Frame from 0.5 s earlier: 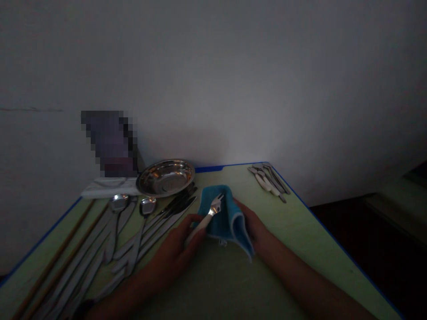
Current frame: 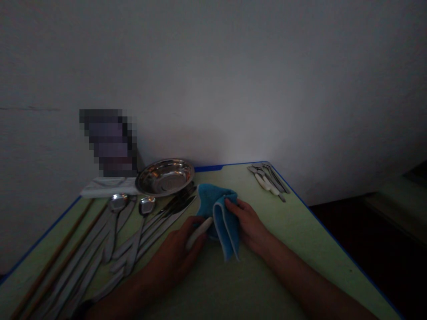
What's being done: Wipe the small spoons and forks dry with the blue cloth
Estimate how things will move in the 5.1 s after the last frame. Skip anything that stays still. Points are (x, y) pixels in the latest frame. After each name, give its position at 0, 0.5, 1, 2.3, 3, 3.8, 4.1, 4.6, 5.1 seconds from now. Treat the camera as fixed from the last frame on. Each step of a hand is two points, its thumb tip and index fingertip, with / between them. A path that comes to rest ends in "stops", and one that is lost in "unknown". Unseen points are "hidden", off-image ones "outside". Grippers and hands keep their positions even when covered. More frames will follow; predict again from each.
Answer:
small fork with white handle: (206, 225) (205, 218) (203, 230) (206, 221) (207, 220) (207, 220) (207, 219) (205, 216) (209, 221)
blue cloth: (221, 216) (222, 212) (218, 216) (220, 222) (220, 222) (221, 212) (221, 212) (230, 226) (230, 226)
left hand: (205, 237)/(209, 224) (203, 229)/(207, 221) (208, 237)/(215, 222) (206, 232)/(212, 225) (206, 231)/(213, 226) (206, 232)/(209, 223) (206, 231)/(210, 222) (203, 226)/(204, 219) (206, 230)/(209, 220)
right hand: (225, 201)/(221, 203) (231, 195)/(222, 200) (226, 200)/(220, 205) (225, 207)/(220, 205) (224, 208)/(220, 207) (236, 198)/(227, 198) (236, 193)/(222, 195) (242, 191)/(218, 201) (242, 191)/(218, 203)

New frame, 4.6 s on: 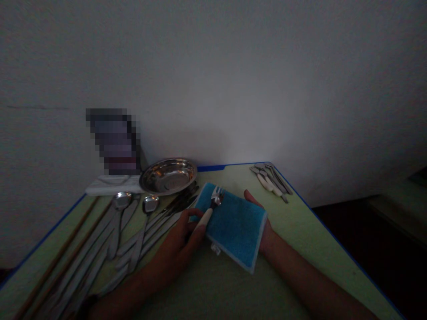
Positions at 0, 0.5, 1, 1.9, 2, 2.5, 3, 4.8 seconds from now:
small fork with white handle: (207, 215) (212, 220) (212, 217) (207, 211) (207, 211) (209, 212) (211, 214) (141, 179)
blue cloth: (232, 226) (233, 225) (233, 223) (233, 216) (233, 216) (229, 216) (231, 212) (167, 165)
left hand: (206, 225)/(206, 218) (208, 229)/(211, 219) (200, 223)/(208, 217) (202, 224)/(204, 209) (201, 223)/(203, 209) (204, 224)/(208, 231) (208, 228)/(214, 232) (130, 186)/(140, 184)
right hand: (245, 191)/(221, 201) (245, 191)/(221, 202) (244, 191)/(219, 199) (231, 197)/(216, 197) (230, 197)/(215, 197) (231, 200)/(215, 202) (233, 196)/(218, 199) (165, 154)/(169, 161)

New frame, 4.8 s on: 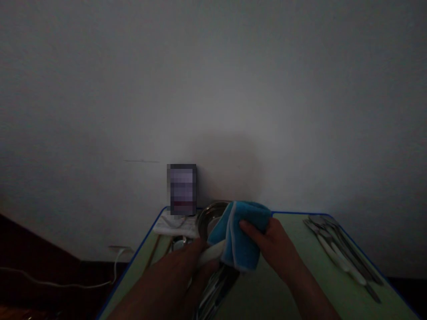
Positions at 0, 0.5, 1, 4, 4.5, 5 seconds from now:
small fork with white handle: (219, 250) (233, 239) (246, 246) hidden hidden (231, 217)
blue cloth: (240, 234) (259, 218) (275, 233) (291, 221) (278, 199) (274, 211)
right hand: (241, 223)/(238, 224) (259, 211)/(258, 219) (269, 234)/(260, 223) (304, 212)/(289, 204) (301, 191)/(286, 184) (300, 203)/(280, 196)

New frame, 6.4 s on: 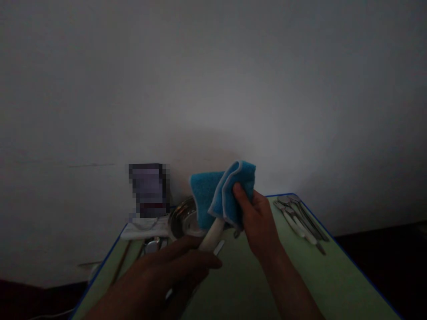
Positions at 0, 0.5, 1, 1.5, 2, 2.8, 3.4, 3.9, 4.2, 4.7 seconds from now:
small fork with white handle: (214, 234) (218, 240) (212, 239) (200, 254) (196, 239) (200, 248) hidden hidden hidden (219, 252)
blue cloth: (225, 194) (237, 189) (228, 193) (225, 195) (234, 191) (240, 208) (223, 266) (227, 287) (233, 291) (274, 292)
left hand: (201, 274)/(222, 263) (199, 285)/(216, 292) (201, 277)/(216, 249) (195, 266)/(202, 240) (191, 233)/(195, 236) (195, 226)/(199, 215) (198, 225)/(199, 217) (201, 240)/(196, 249) (204, 249)/(201, 260) (194, 243)/(194, 257)
right hand: (236, 188)/(232, 205) (256, 180)/(244, 189) (245, 183)/(228, 188) (244, 186)/(232, 185) (250, 182)/(240, 175) (258, 186)/(244, 192) (223, 232)/(232, 256) (208, 261)/(213, 266) (210, 270)/(214, 269) (253, 270)/(240, 254)

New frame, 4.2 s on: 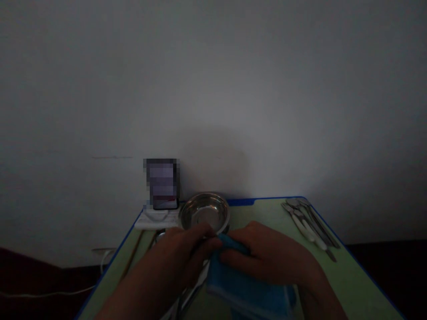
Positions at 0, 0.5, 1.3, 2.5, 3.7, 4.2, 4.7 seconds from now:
small fork with white handle: hidden (232, 244) hidden (229, 226) (220, 224) (216, 228) (198, 217)
blue cloth: (246, 282) (288, 286) (261, 284) (253, 265) (239, 201) (245, 224) (237, 248)
left hand: (218, 241)/(214, 251) (210, 233)/(209, 247) (227, 237)/(225, 243) (222, 223)/(221, 227) (218, 244)/(226, 235) (203, 242)/(212, 230) (193, 241)/(207, 243)
right hand: (224, 260)/(226, 260) (267, 263)/(252, 248) (238, 259)/(241, 260) (240, 236)/(242, 241) (257, 183)/(248, 183) (249, 203)/(249, 211) (245, 218)/(244, 228)

